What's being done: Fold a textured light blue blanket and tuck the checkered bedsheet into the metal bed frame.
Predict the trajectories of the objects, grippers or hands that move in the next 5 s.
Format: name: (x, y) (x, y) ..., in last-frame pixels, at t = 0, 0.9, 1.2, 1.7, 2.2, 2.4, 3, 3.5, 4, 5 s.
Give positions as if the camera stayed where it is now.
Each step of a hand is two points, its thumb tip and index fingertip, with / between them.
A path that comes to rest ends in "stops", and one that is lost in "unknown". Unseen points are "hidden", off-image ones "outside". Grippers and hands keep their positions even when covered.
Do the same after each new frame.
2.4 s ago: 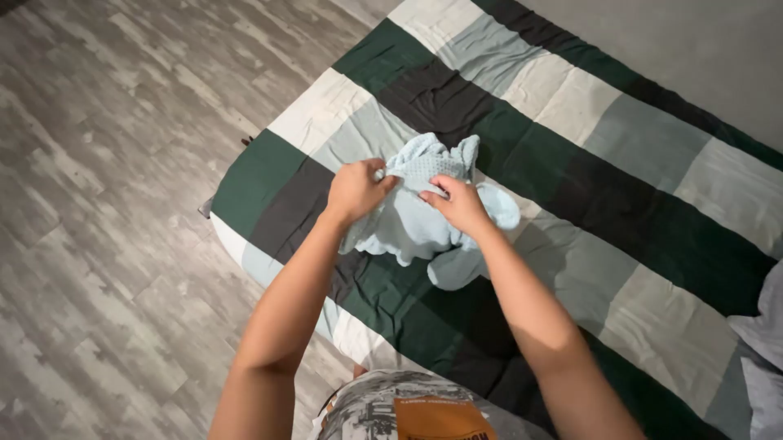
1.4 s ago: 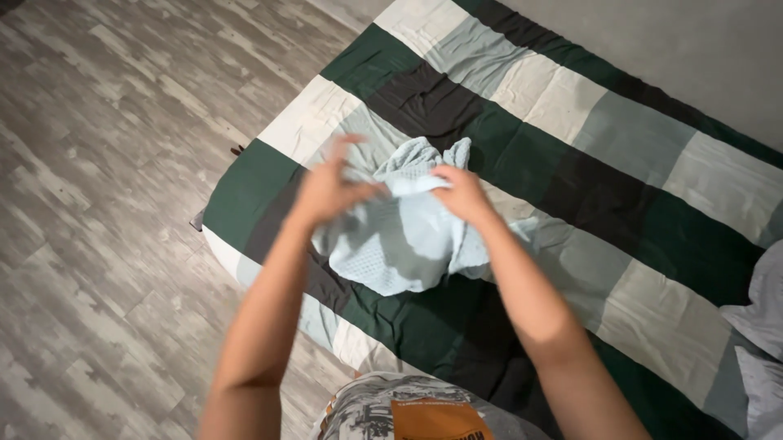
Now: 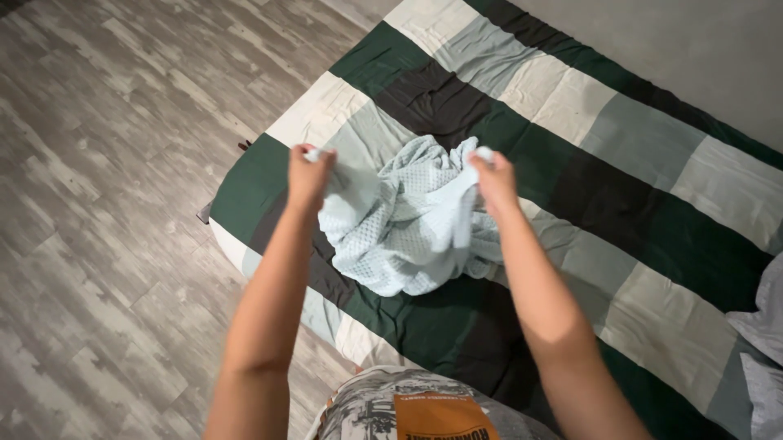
light blue textured blanket: (410, 220) (406, 223) (402, 226) (400, 226) (410, 223) (412, 223) (409, 222) (408, 222) (410, 222) (406, 202)
left hand: (332, 151)/(316, 149) (365, 246)/(350, 247) (380, 281)/(351, 252) (375, 275)/(364, 275) (405, 164)/(381, 138) (419, 168)/(404, 139) (418, 163)/(402, 147) (431, 155)/(417, 144) (434, 143)/(420, 136) (373, 122)/(367, 118)
right hand: (473, 154)/(475, 155) (441, 181)/(444, 174) (441, 197)/(444, 192) (437, 196)/(438, 189) (428, 165)/(430, 153) (423, 165)/(426, 149) (429, 160)/(417, 149) (414, 183)/(423, 175) (413, 178)/(418, 185) (439, 168)/(436, 177)

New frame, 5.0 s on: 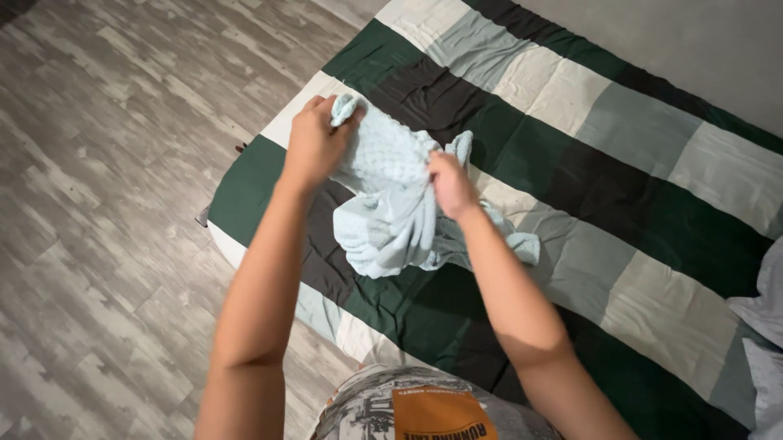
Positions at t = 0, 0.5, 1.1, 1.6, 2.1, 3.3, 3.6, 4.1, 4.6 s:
light blue textured blanket: (398, 202) (391, 197) (380, 193) (398, 165) (384, 222) (387, 205) (388, 203) (375, 206) (377, 206)
left hand: (359, 122)/(354, 118) (372, 105)/(374, 108) (289, 87)/(292, 85) (244, 82)/(250, 85) (363, 122)/(358, 119) (297, 92)/(298, 86) (292, 94)/(289, 96) (258, 79)/(259, 76) (230, 99)/(226, 109)
right hand: (430, 166)/(428, 176) (425, 159)/(432, 138) (415, 209)/(415, 178) (472, 140)/(465, 105) (416, 221)/(393, 211) (419, 190)/(422, 159) (425, 192)/(414, 176) (404, 231)/(395, 223) (444, 223)/(461, 221)

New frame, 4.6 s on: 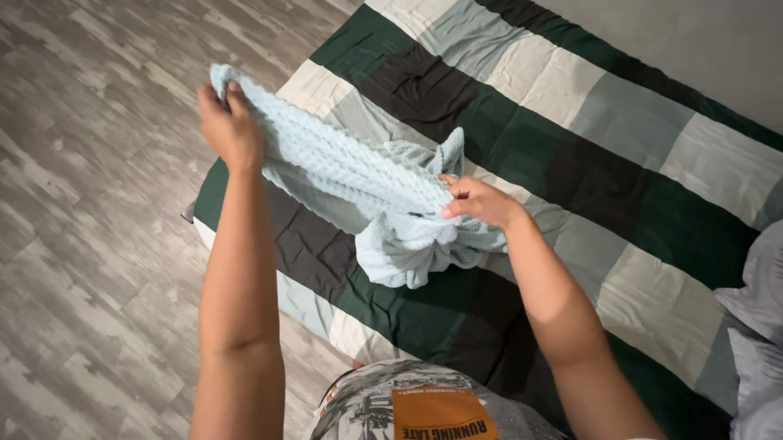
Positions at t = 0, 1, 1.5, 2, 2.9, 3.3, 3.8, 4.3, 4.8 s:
light blue textured blanket: (379, 196) (365, 171) (381, 165) (404, 204) (442, 233) (448, 224) (426, 235) (410, 236) (404, 240)
left hand: (230, 83)/(225, 93) (148, 27)/(130, 16) (47, 58)/(38, 51) (227, 92)/(223, 84) (359, 176)/(353, 162) (347, 185)/(349, 168) (343, 181)/(347, 160) (308, 175)/(310, 151) (302, 168)/(299, 141)
right hand: (447, 213)/(463, 211) (444, 189)/(452, 161) (557, 152)/(584, 125) (560, 206)/(554, 184) (378, 206)/(383, 188) (370, 235)/(364, 202) (363, 223)/(351, 168) (349, 219)/(369, 202) (345, 228)/(347, 208)

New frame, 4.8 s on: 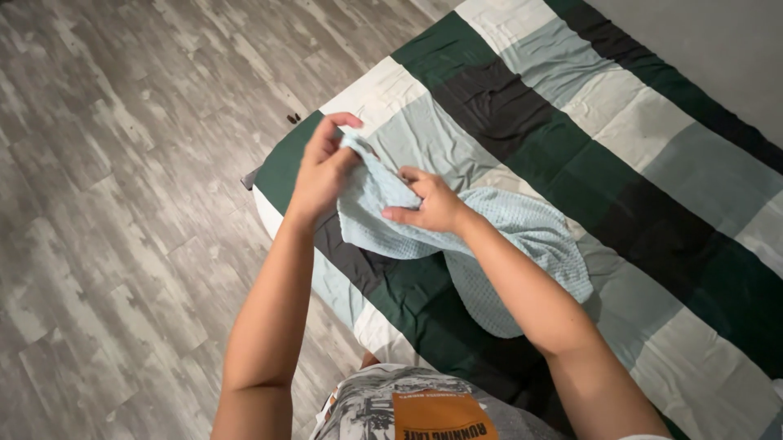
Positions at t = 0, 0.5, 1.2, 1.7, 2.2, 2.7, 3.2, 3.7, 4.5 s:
light blue textured blanket: (447, 238) (437, 229) (463, 210) (490, 248) (465, 237) (437, 224) (402, 215) (391, 201) (445, 245)
left hand: (358, 151)/(360, 124) (270, 114)/(262, 95) (310, 112)/(318, 102) (484, 202)/(485, 177) (423, 146)/(421, 147) (351, 128)/(343, 121) (282, 114)/(271, 107) (243, 106)/(241, 89) (437, 189)/(441, 138)
right hand: (389, 217)/(393, 198) (463, 250)/(482, 241) (527, 166)/(536, 157) (499, 201)/(504, 192) (460, 224)/(471, 208) (432, 216)/(450, 205) (431, 222)/(445, 211) (454, 201)/(464, 191) (451, 193)/(459, 179)

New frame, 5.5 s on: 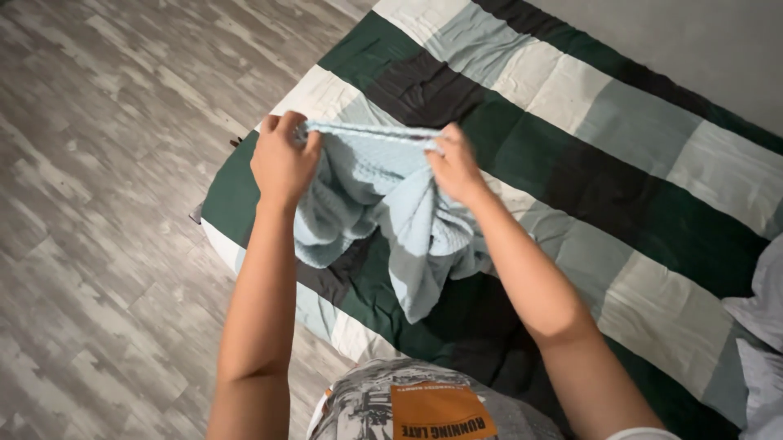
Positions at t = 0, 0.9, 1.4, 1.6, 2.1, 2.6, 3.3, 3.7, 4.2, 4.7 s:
light blue textured blanket: (391, 208) (365, 178) (348, 207) (349, 210) (328, 215) (313, 214) (310, 203) (385, 197) (413, 213) (408, 190)
left hand: (314, 130)/(301, 118) (212, 123)/(208, 121) (237, 133)/(235, 123) (252, 139)/(258, 127) (194, 146)/(199, 134) (131, 155)/(134, 144) (151, 179)/(153, 171) (367, 165)/(347, 130) (424, 153)/(414, 150) (351, 143)/(347, 134)
right hand: (428, 152)/(425, 145) (477, 146)/(483, 134) (415, 242)/(406, 228) (409, 231)/(399, 220) (385, 213)/(383, 207) (350, 240)/(350, 220) (425, 140)/(430, 136) (428, 149)/(427, 140) (439, 155)/(440, 145) (498, 146)/(501, 132)

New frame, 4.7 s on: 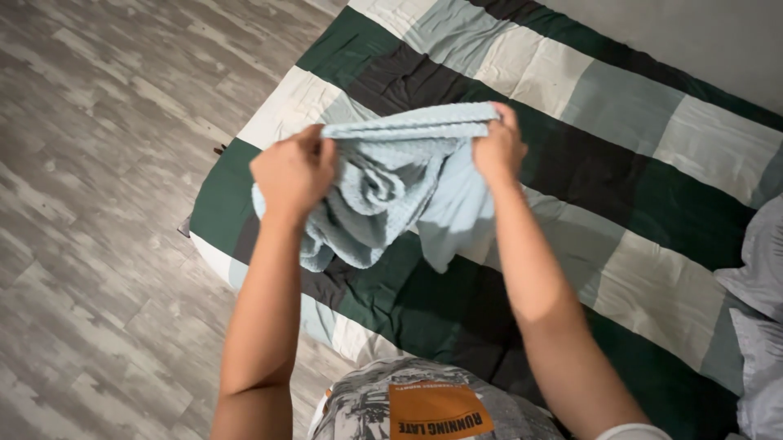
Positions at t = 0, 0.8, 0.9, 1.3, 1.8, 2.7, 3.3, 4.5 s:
light blue textured blanket: (391, 183) (336, 206) (333, 206) (325, 194) (309, 193) (369, 228) (339, 213) (366, 213)
left hand: (329, 141)/(324, 132) (243, 126)/(239, 133) (240, 125)/(236, 124) (213, 117)/(212, 119) (165, 121)/(183, 129) (373, 179)/(369, 169) (297, 151)/(298, 145) (360, 186)/(351, 180)
right hand: (479, 132)/(481, 118) (430, 220)/(439, 204) (425, 232)/(438, 214) (436, 211)/(451, 208) (456, 203)/(462, 196) (389, 178)/(392, 170) (412, 208)/(421, 196) (399, 208)/(397, 203)

